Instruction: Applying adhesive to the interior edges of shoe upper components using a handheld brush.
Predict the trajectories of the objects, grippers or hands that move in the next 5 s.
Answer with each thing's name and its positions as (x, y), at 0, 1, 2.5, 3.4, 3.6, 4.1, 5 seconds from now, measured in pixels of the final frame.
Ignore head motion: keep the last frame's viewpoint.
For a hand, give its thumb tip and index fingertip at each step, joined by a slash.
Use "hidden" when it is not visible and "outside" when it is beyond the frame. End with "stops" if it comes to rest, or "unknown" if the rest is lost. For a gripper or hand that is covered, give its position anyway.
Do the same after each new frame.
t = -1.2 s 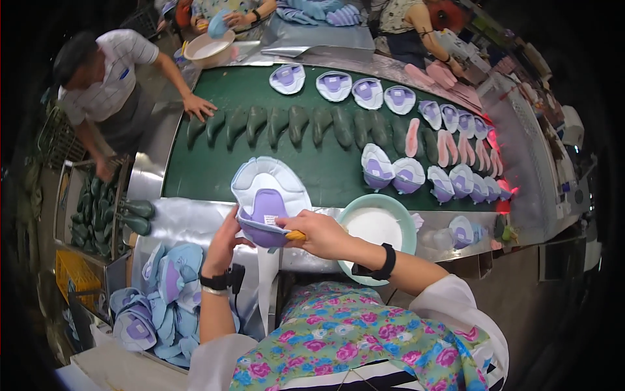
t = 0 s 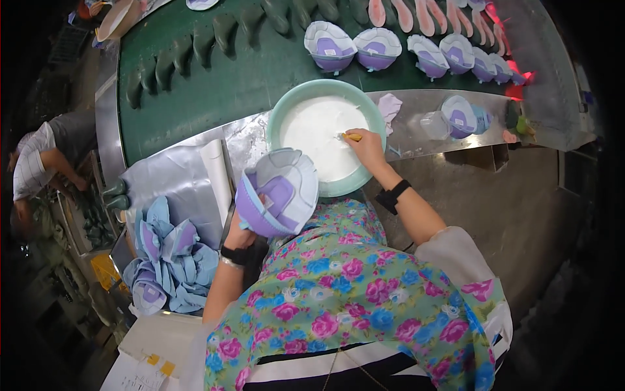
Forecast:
purple and light blue shoe upper: (277, 194) (268, 139) (256, 93) stops
yellow-handled glue brush: (350, 137) (352, 140) (425, 132) (422, 132) (447, 136) (441, 129) (440, 146)
left hand: (259, 199)/(258, 188) (246, 156)/(250, 144) (235, 193)/(238, 180) (317, 249)/(310, 243) (312, 265)/(301, 263) (296, 262)/(293, 257) (280, 245)/(288, 239)
right hand: (346, 138)/(349, 133) (347, 139)/(351, 139) (420, 114)/(413, 119) (409, 130)/(408, 137) (437, 133)/(433, 141) (429, 127)/(431, 136) (426, 143)/(426, 146)

